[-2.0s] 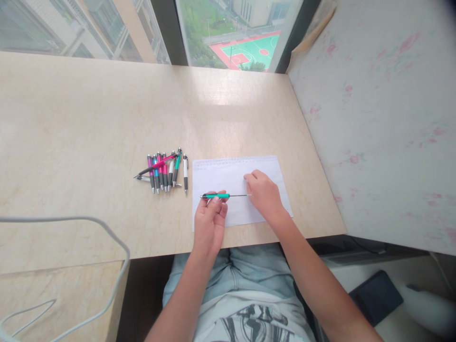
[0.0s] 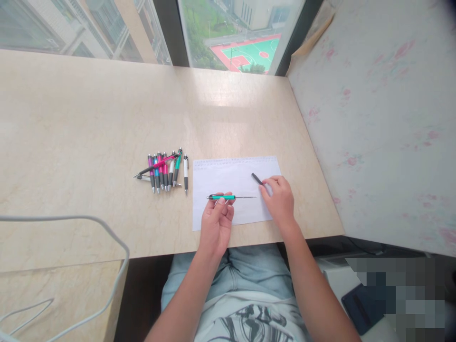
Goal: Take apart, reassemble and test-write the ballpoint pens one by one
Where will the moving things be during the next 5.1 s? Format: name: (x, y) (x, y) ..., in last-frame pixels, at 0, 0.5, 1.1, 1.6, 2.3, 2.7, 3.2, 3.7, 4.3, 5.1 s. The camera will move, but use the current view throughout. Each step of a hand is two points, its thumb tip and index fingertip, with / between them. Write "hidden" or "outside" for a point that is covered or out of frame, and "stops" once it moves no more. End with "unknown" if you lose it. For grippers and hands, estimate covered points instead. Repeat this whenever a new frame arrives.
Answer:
green ballpoint pen (barrel with refill): (225, 198) (224, 197) (235, 202) (239, 204) stops
black grip section of green pen: (258, 180) (269, 196) (260, 204) (259, 204) (260, 205) (259, 206) (260, 205) (261, 206) (258, 205) (257, 205)
left hand: (227, 199)/(223, 195) (224, 199)/(220, 194) (235, 205)/(231, 199) (239, 205)/(234, 200) stops
right hand: (263, 187)/(262, 184) (281, 201)/(279, 195) (272, 208)/(270, 203) (268, 206)/(266, 203) (271, 208)/(268, 207) (272, 208)/(269, 209) (272, 210)/(269, 209) (276, 206)/(270, 204) (271, 210)/(268, 206) (270, 208)/(266, 210)

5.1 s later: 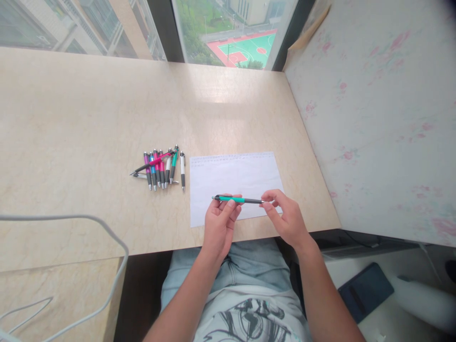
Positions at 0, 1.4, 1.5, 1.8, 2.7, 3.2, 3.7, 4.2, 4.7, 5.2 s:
green ballpoint pen (barrel with refill): (237, 200) (259, 201) (261, 200) (293, 192) (291, 192) (292, 194) (293, 193) (241, 163) (234, 165) (234, 165)
black grip section of green pen: (253, 200) hidden hidden (274, 204) (272, 203) (272, 202) (275, 201) (221, 163) stops
left hand: (235, 201)/(231, 196) (255, 213)/(254, 208) (255, 214)/(256, 211) (225, 203)/(228, 197) (225, 205)/(230, 200) (226, 205)/(230, 200) (228, 207)/(234, 199) (222, 199)/(224, 186) stops
right hand: (266, 203)/(262, 205) (252, 205)/(245, 201) (262, 199)/(252, 196) (313, 180)/(303, 193) (311, 181)/(302, 198) (311, 182)/(302, 198) (294, 178)/(288, 170) (227, 152)/(217, 163) (217, 158)/(220, 168) (216, 159)/(219, 169)

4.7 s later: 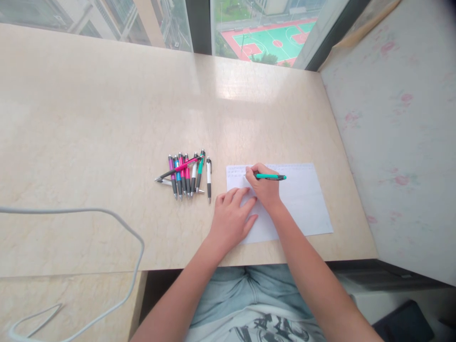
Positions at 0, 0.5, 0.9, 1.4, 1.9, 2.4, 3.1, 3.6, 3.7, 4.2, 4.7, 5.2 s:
green ballpoint pen (barrel with refill): (268, 177) (268, 177) (268, 177) (290, 169) (306, 194) (317, 202) (346, 180) (335, 183) (335, 181) (339, 179) (357, 182) (355, 182)
black grip section of green pen: (255, 176) (254, 175) (255, 175) (267, 171) (300, 219) (316, 228) (334, 209) (343, 199) (342, 196) hidden hidden hidden
left hand: (256, 215)/(257, 200) (255, 215)/(257, 200) (256, 215)/(258, 200) (255, 215)/(257, 201) (251, 211)/(255, 201) (251, 208)/(255, 200) stops
right hand: (249, 168)/(251, 179) (249, 168)/(250, 179) (249, 168)/(251, 179) (277, 157)/(264, 171) (297, 194)/(307, 179) (307, 201)/(314, 184) (339, 182)/(337, 183) (343, 187)/(342, 188) (342, 187)/(338, 188) (342, 187)/(342, 188) (357, 190)/(357, 191) (357, 191)/(355, 193)

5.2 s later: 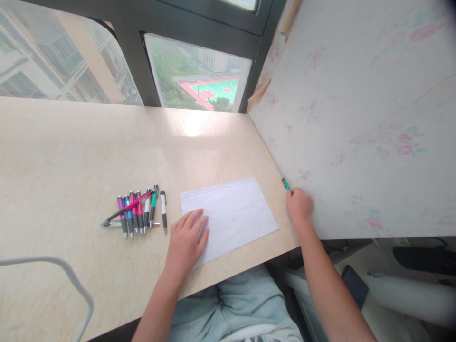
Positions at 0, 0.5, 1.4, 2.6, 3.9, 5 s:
white ballpoint pen (barrel with refill): (163, 206) (163, 206) (163, 206) (163, 206) (184, 197) (221, 239)
black grip section of white pen: (165, 220) (165, 220) (165, 220) (165, 220) (185, 220) (239, 227)
left hand: (206, 229)/(209, 220) (206, 230)/(209, 220) (206, 230)/(209, 220) (207, 231)/(211, 221) (188, 206)/(185, 194) (229, 238)/(227, 231)
right hand: (291, 193)/(292, 195) (292, 194)/(294, 193) (294, 195)/(294, 195) (258, 212)/(257, 205) (241, 236)/(236, 229) (245, 218)/(234, 227)

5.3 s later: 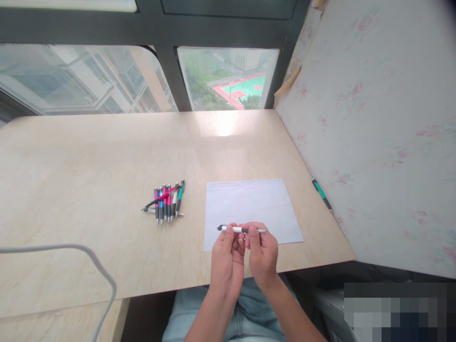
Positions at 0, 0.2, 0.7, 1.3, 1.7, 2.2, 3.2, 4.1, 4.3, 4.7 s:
white ballpoint pen (barrel with refill): (232, 229) (228, 229) (228, 229) (227, 228) (227, 229) (226, 229) (226, 227) (230, 221) (222, 215) (222, 215)
black grip section of white pen: (249, 231) (248, 229) (248, 229) (248, 229) (247, 230) (246, 230) (249, 226) (266, 214) (271, 206) (256, 200)
left hand: (233, 227)/(235, 227) (228, 227)/(229, 226) (229, 227)/(229, 224) (228, 226)/(229, 225) (227, 227)/(228, 226) (226, 229)/(226, 225) (230, 228)/(229, 224) (231, 223)/(231, 220) (226, 218)/(225, 214) (225, 217)/(224, 212)
right hand: (252, 225)/(242, 229) (252, 225)/(244, 223) (249, 230)/(246, 218) (249, 232)/(246, 234) (250, 228)/(247, 231) (250, 228)/(248, 231) (255, 228)/(253, 224) (274, 219)/(273, 212) (275, 212)/(276, 208) (261, 204)/(261, 204)

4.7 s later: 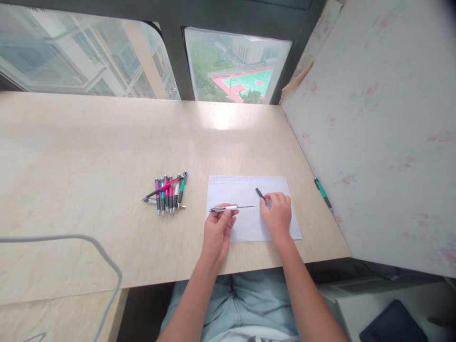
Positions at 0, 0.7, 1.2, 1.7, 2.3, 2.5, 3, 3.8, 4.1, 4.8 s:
white ballpoint pen (barrel with refill): (227, 208) (228, 210) (228, 210) (228, 210) (228, 209) (229, 210) (228, 210) (222, 210) (214, 209) (222, 210)
left hand: (231, 210)/(228, 205) (232, 212)/(229, 207) (233, 212)/(230, 207) (232, 212)/(230, 208) (232, 212)/(230, 207) (234, 212)/(231, 208) (231, 212)/(229, 208) (227, 212)/(223, 208) (220, 211)/(216, 207) (227, 212)/(224, 208)
right hand: (265, 199)/(264, 199) (265, 200)/(268, 200) (266, 200)/(267, 202) (266, 199)/(268, 201) (267, 198)/(269, 199) (263, 203)/(257, 206) (259, 215)/(256, 214) (266, 206)/(264, 205) (262, 197)/(258, 195) (258, 207)/(253, 201)

